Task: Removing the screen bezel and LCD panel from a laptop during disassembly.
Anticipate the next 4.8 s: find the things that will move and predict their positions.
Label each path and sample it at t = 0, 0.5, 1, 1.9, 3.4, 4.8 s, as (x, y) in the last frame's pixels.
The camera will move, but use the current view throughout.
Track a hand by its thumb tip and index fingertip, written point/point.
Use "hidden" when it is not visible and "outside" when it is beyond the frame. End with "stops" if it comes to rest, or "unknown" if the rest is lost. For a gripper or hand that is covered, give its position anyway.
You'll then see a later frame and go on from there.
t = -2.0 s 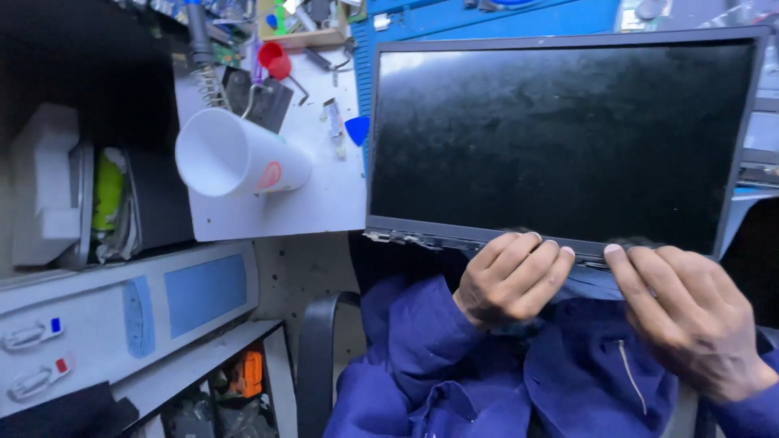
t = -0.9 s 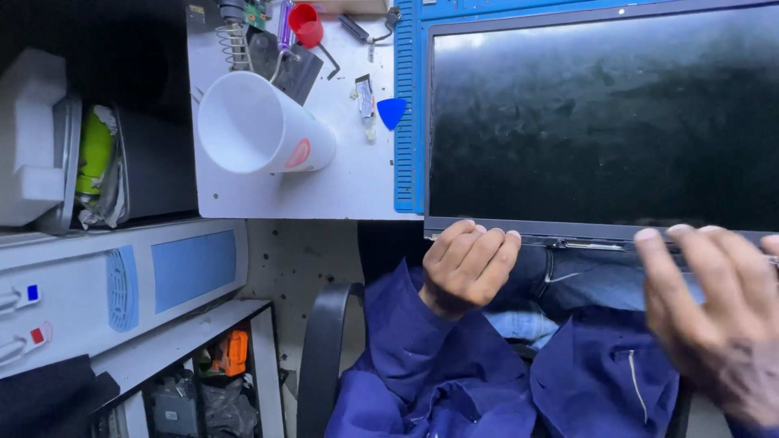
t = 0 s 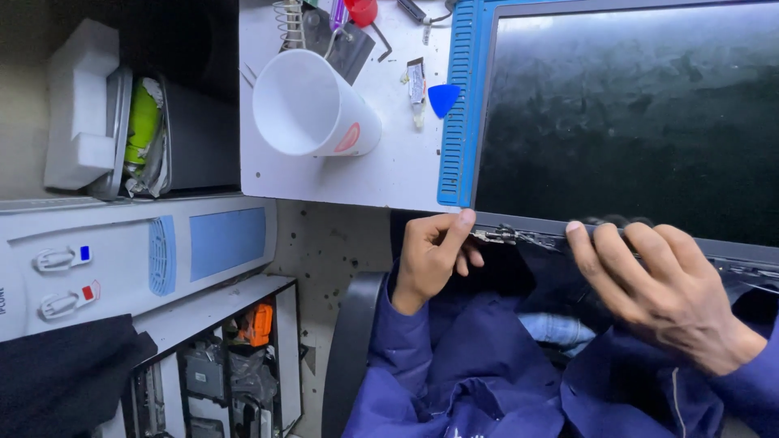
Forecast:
laptop screen assembly: (669, 128) (658, 140) (660, 137) (648, 140) (667, 178) (688, 189)
left hand: (471, 213)/(472, 254) (472, 215)/(490, 248) (513, 252)/(529, 250) (498, 244)/(508, 250) (485, 242)/(469, 267) (497, 215)/(487, 256)
right hand: (589, 238)/(574, 228) (582, 249)/(555, 231) (576, 242)/(527, 231) (564, 236)/(510, 227) (581, 280)/(537, 269) (595, 310)/(560, 293)

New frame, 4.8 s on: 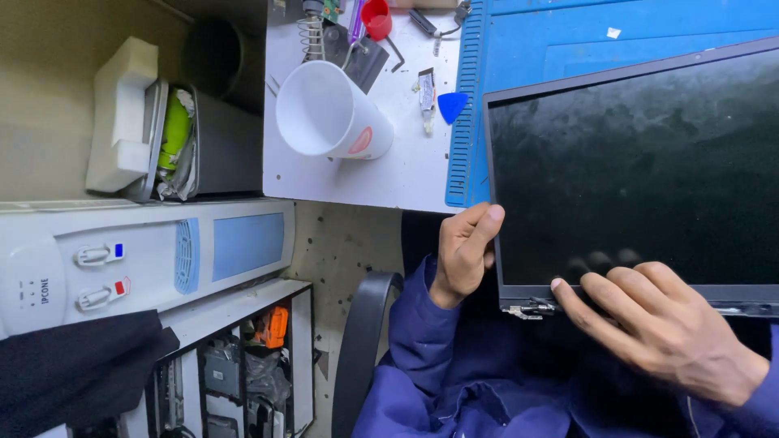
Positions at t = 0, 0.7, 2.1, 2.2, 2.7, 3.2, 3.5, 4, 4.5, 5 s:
laptop screen assembly: (682, 180) (685, 203) (702, 230) (701, 229) (701, 226) (700, 220) (680, 215) (664, 224) (638, 232) (632, 280)
left hand: (498, 207)/(488, 248) (495, 214)/(493, 252) (481, 183)/(489, 179) (479, 171)/(487, 173) (485, 158)/(490, 148) (480, 141)/(481, 152) (476, 133)/(478, 149) (471, 124)/(476, 142) (484, 136)/(492, 150) (504, 237)/(510, 230)
right hand: (593, 300)/(559, 284) (608, 325)/(571, 310) (602, 345)/(569, 333) (601, 342)/(569, 333) (594, 334)/(565, 325) (592, 328)/(559, 317) (609, 352)/(563, 316) (525, 123)/(526, 113) (534, 121)/(540, 128) (524, 243)/(529, 240)

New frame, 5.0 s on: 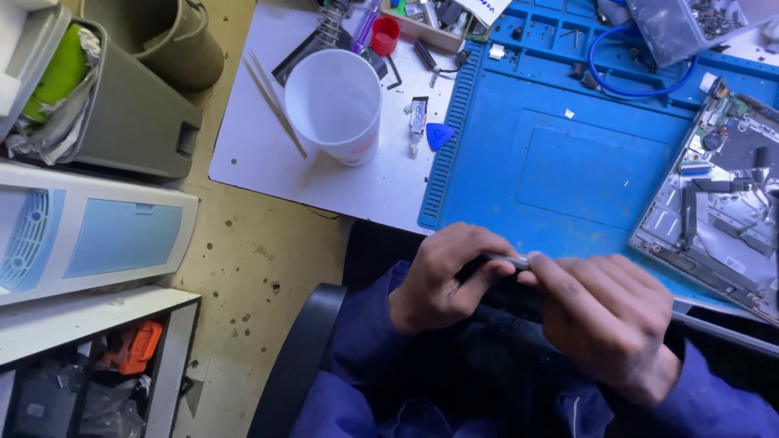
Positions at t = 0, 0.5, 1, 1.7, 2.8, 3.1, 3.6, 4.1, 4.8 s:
laptop screen assembly: (621, 310) (654, 345) (704, 359) (708, 367) (716, 368) (716, 355) (672, 371) (599, 347) (696, 346)
left hand: (508, 264)/(509, 258) (568, 317)/(560, 295) (619, 330)/(602, 317) (651, 337)/(644, 330) (772, 393)/(729, 351) (777, 370)/(733, 350) (674, 305)/(607, 308) (594, 268)/(555, 284) (733, 358)/(696, 325)
right hand: (531, 270)/(533, 268) (615, 337)/(620, 318) (624, 342)/(634, 326) (665, 358)/(668, 346) (716, 383)/(728, 357) (730, 361)/(736, 355) (759, 353)/(754, 362) (661, 315)/(669, 325) (748, 364)/(750, 355)

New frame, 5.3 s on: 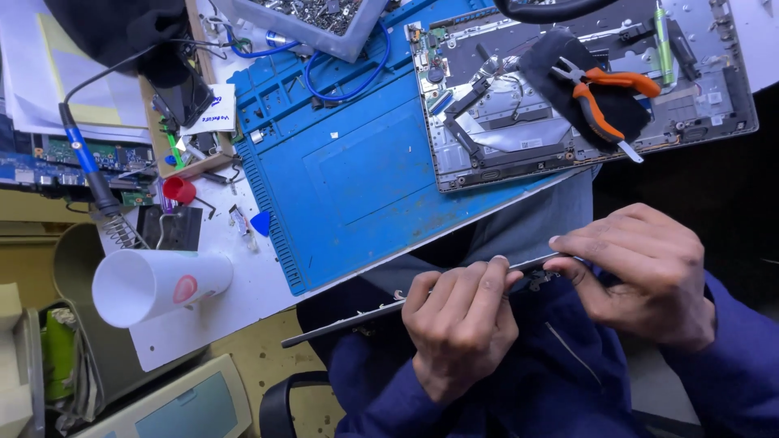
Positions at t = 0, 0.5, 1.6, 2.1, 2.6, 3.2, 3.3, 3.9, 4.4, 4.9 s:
laptop screen assembly: (444, 298) (440, 304) (450, 298) (444, 291) (469, 282) (447, 266) (447, 254) (446, 256) (433, 266) (438, 269)
left hand: (515, 268)/(505, 264) (522, 272)/(515, 267) (595, 255)/(552, 270) (584, 253)/(550, 248) (439, 269)/(404, 270) (370, 241)/(355, 247) (370, 234)/(359, 240) (308, 300)/(316, 319) (293, 299)/(305, 335) (300, 301)/(317, 332)
right hand: (543, 255)/(551, 250) (538, 263)/(546, 257) (595, 249)/(602, 236) (604, 239)/(602, 224) (607, 213)/(597, 205) (578, 186)/(583, 201) (571, 182)/(582, 200) (567, 170)/(575, 188) (579, 171)/(565, 155) (583, 161)/(568, 166)

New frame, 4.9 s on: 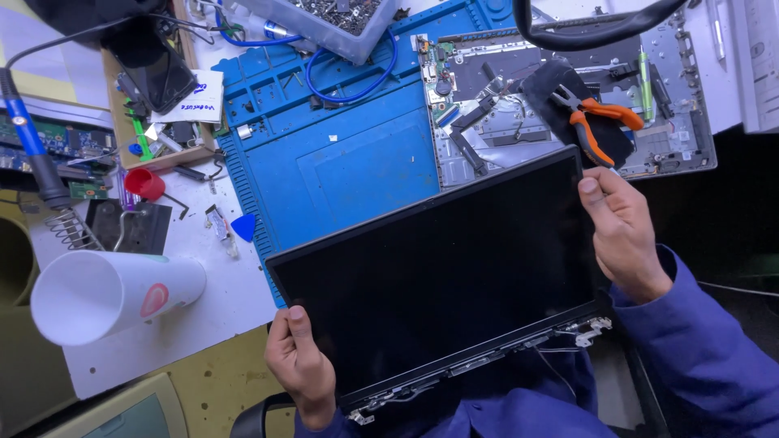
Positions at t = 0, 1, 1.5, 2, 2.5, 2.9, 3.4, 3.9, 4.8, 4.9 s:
laptop screen assembly: (444, 277) (434, 264) (434, 276) (406, 279) (437, 320) (431, 310) stops
orange-handled pliers: (582, 112) (582, 112) (582, 112) (582, 112) (579, 114) (731, 30) outside outside stops
green screwdriver: (645, 85) (645, 85) (645, 85) (645, 85) (645, 85) (645, 85) (645, 85) (652, 74) (678, 65) (699, 56)
left hand: (293, 308)/(308, 342) (276, 299)/(288, 339) (278, 310)/(289, 341) (280, 339)/(274, 303) (334, 348)/(346, 322) (338, 349)/(348, 309) stops
right hand: (586, 180)/(569, 184) (570, 206)/(567, 218) (567, 209)/(562, 220) (601, 176)/(586, 165) (580, 146)/(600, 100) (713, 49)/(755, 28) outside/(712, 2) (646, 89)/(657, 49) (665, 60)/(681, 71) (680, 50)/(695, 53)

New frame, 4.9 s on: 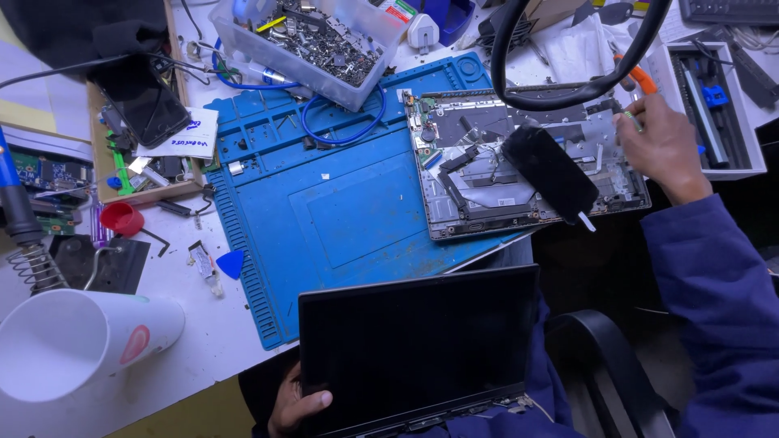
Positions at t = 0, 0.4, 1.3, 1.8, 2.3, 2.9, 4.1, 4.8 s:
green screwdriver: (631, 120) (624, 126) (678, 126) (609, 111) (488, 181) (493, 144) (641, 113) hidden
black wired laptop speakers: (443, 173) (443, 173) (443, 173) (443, 173) (450, 174) (471, 160) (620, 120) hidden
right hand: (617, 115)/(627, 118) (603, 123)/(613, 119) (666, 119)/(649, 106) (612, 106)/(611, 103) (497, 172)/(464, 154) (492, 150)/(490, 142) (641, 115)/(627, 90) unknown

